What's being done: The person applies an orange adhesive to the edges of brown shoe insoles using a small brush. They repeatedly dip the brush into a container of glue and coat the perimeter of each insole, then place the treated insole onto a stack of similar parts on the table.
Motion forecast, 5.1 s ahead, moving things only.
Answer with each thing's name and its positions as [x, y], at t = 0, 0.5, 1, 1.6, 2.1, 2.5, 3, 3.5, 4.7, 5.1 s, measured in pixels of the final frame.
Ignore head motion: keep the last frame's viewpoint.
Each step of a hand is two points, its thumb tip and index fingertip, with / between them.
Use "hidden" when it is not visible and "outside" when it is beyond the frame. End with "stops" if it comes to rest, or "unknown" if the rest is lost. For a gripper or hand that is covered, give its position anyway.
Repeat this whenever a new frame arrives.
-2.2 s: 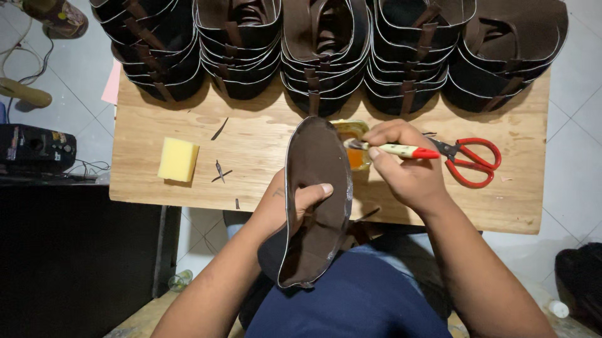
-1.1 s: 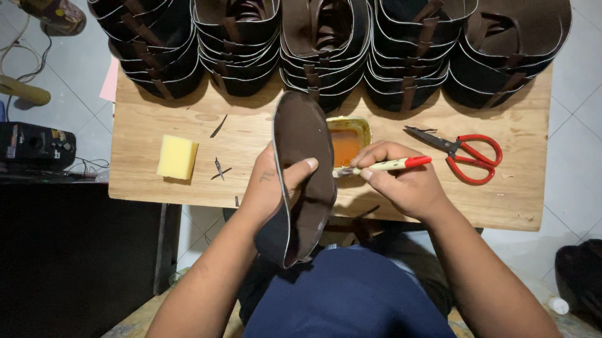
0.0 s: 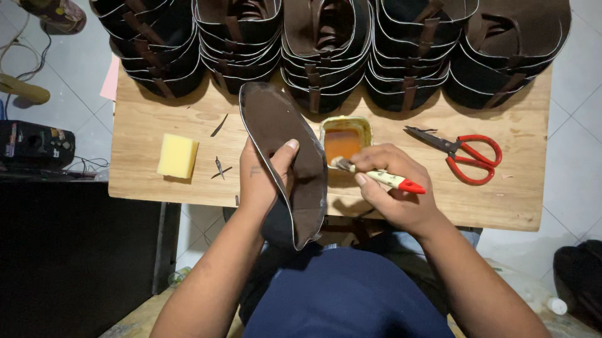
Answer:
brown and black shoe upper: [285, 164] [268, 160] [267, 159] [289, 131] outside outside outside outside hidden hidden
brown and black shoe upper: [516, 33] [516, 33] [516, 33] [516, 33] hidden hidden hidden hidden [533, 18] [240, 218]
small cream brush with red tip: [380, 176] [408, 145] [391, 146] stops
left hand: [294, 144]/[286, 124] [277, 140]/[268, 120] [273, 135]/[261, 116] [300, 142]/[303, 126] [276, 122]/[273, 119] [284, 141]/[276, 135] [289, 150]/[281, 141] [283, 136]/[277, 134] [272, 148]/[268, 135] [299, 188]/[301, 169]
right hand: [359, 181]/[360, 170] [394, 145]/[391, 144] [399, 152]/[390, 155] [345, 216]/[343, 198] outside outside outside outside [493, 108]/[525, 85] [357, 244]/[360, 218]

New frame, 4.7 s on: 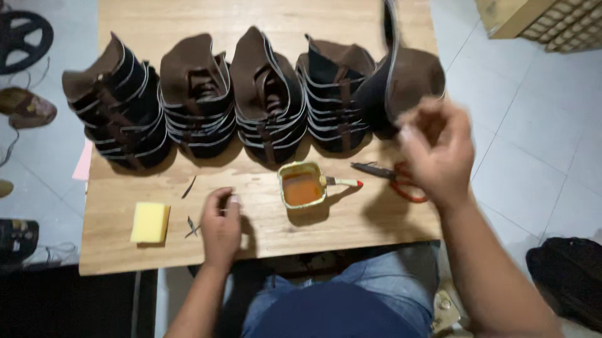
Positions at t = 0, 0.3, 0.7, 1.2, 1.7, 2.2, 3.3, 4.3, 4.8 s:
brown and black shoe upper: [403, 77] [212, 265] [246, 263] [261, 251] [244, 235] [268, 229] [277, 224] [262, 218] [265, 215]
small cream brush with red tip: [342, 182] [342, 182] [344, 179] [336, 172] [339, 183] [344, 190] [345, 174] [346, 206] [335, 207]
left hand: [240, 200]/[236, 189] [267, 230]/[267, 214] [280, 237]/[288, 238] [269, 236]/[270, 232] [267, 224]/[277, 224] [290, 218]/[296, 220] [292, 216]/[296, 212] [285, 216]/[284, 217] [287, 215]/[289, 206]
right hand: [408, 139]/[423, 119] [327, 273]/[325, 248] [347, 171]/[341, 185] [329, 177]/[332, 168] [329, 188]/[330, 184] [329, 194]/[326, 185] [332, 180]/[330, 169] [327, 208]/[326, 197] [320, 209]/[319, 199]

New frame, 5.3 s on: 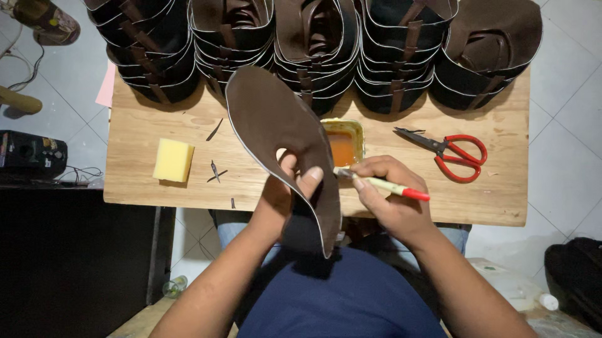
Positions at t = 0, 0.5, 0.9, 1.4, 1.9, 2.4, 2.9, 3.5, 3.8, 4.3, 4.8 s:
brown and black shoe upper: [285, 158] [274, 164] [268, 158] [253, 166] [272, 179] [275, 154] [293, 155] [294, 162] [269, 164] [283, 156] [268, 155]
small cream brush with red tip: [384, 185] [388, 195] [382, 200] [373, 185] [354, 141] [388, 152] [369, 164] [364, 173] [385, 157] [381, 151] [387, 146]
left hand: [316, 173]/[313, 161] [309, 165]/[310, 156] [306, 162]/[303, 156] [297, 159]/[302, 153] [292, 180]/[287, 165] [310, 174]/[321, 172] [317, 173]/[319, 165] [312, 167]/[313, 157] [305, 159]/[305, 145] [308, 156]/[314, 149] [304, 155]/[313, 154]
right hand: [360, 185]/[360, 175] [364, 192]/[365, 183] [357, 198]/[358, 190] [357, 183]/[358, 169] [343, 151]/[350, 143] [364, 165]/[365, 153] [351, 173]/[352, 162] [349, 179]/[351, 169] [364, 163]/[367, 153] [364, 154]/[368, 142] [366, 151]/[371, 139]

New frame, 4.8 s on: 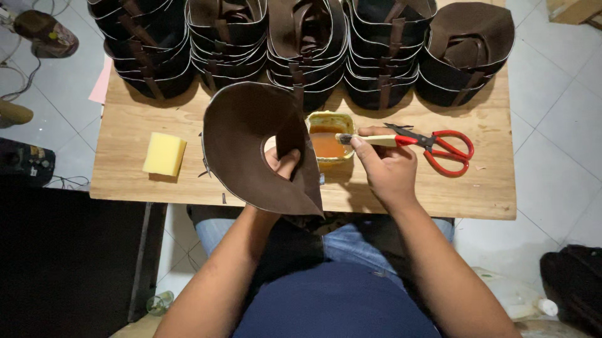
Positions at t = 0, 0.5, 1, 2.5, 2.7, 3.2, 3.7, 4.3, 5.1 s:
brown and black shoe upper: [261, 152] [263, 163] [261, 145] [252, 159] [267, 164] [271, 166] [318, 188] [291, 186] [294, 178]
small cream brush with red tip: [377, 140] [383, 148] [373, 150] [375, 141] [368, 152] [355, 160] [371, 157] [358, 157] [360, 151]
left hand: [297, 152]/[306, 152] [299, 163]/[309, 157] [304, 154]/[318, 153] [301, 160]/[305, 147] [308, 157]/[313, 147] [306, 153]/[310, 138] [307, 148]/[307, 135] [306, 138]/[307, 127] [305, 134]/[295, 113]
right hand: [357, 145]/[361, 134] [362, 152]/[366, 141] [351, 157]/[355, 144] [360, 143]/[361, 137] [349, 157]/[349, 150] [338, 163]/[338, 158] [345, 160]/[344, 150] [338, 159]/[339, 150] [340, 154]/[338, 142]

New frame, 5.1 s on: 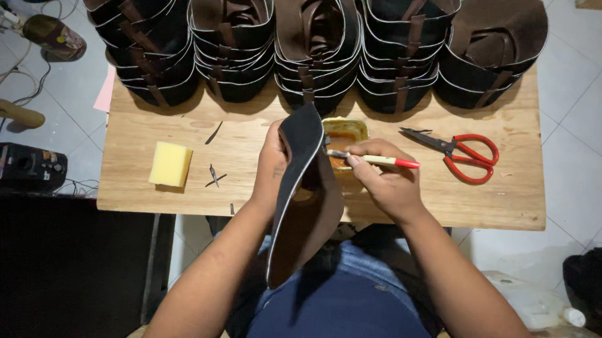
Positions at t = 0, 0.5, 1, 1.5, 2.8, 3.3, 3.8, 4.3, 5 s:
brown and black shoe upper: [305, 188] [313, 190] [300, 192] [289, 187] [301, 184] [306, 192] [312, 193] [305, 186] [299, 192]
small cream brush with red tip: [374, 159] [373, 170] [373, 157] [359, 146] [379, 161] [376, 162] [383, 160] [386, 163] [389, 157]
left hand: [315, 141]/[305, 120] [318, 148]/[305, 122] [306, 144]/[312, 134] [301, 149]/[298, 127] [315, 148]/[315, 137] [317, 157]/[317, 141] [330, 180]/[322, 150] [322, 161]/[322, 148] [327, 165]/[326, 170]
right hand: [353, 162]/[351, 149] [349, 171]/[348, 160] [359, 158]/[357, 143] [346, 150]/[352, 141] [361, 165]/[359, 156] [358, 165]/[357, 156] [364, 162]/[363, 155] [362, 165]/[363, 154] [375, 161]/[374, 142]

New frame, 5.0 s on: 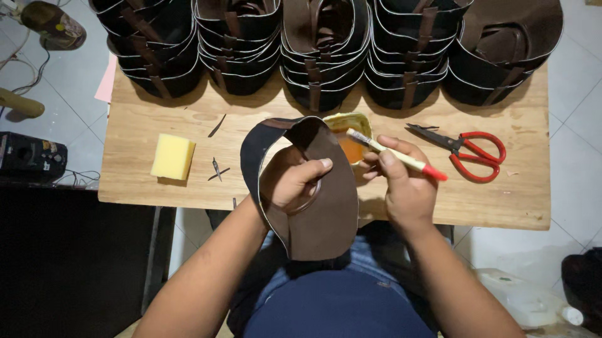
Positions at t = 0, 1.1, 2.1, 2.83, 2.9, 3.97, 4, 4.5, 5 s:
brown and black shoe upper: [303, 188] [298, 172] [278, 166] [293, 170] [290, 169] [282, 170] [283, 171] [275, 206] [257, 198]
small cream brush with red tip: [395, 154] [393, 153] [375, 140] [395, 150] [395, 153] [402, 154] [400, 154] [392, 140] [386, 146]
left hand: [332, 161]/[331, 166] [329, 168]/[324, 155] [299, 138]/[307, 150] [321, 158]/[331, 170] [321, 157]/[332, 169] [325, 166]/[334, 169] [326, 167]/[334, 171] [306, 167]/[310, 173] [295, 177]/[305, 177]
right hand: [381, 157]/[381, 138] [384, 156]/[378, 144] [363, 144]/[364, 136] [378, 153]/[374, 145] [378, 153]/[376, 146] [381, 156]/[380, 149] [379, 157]/[378, 149] [373, 146]/[375, 137] [372, 150]/[374, 141]

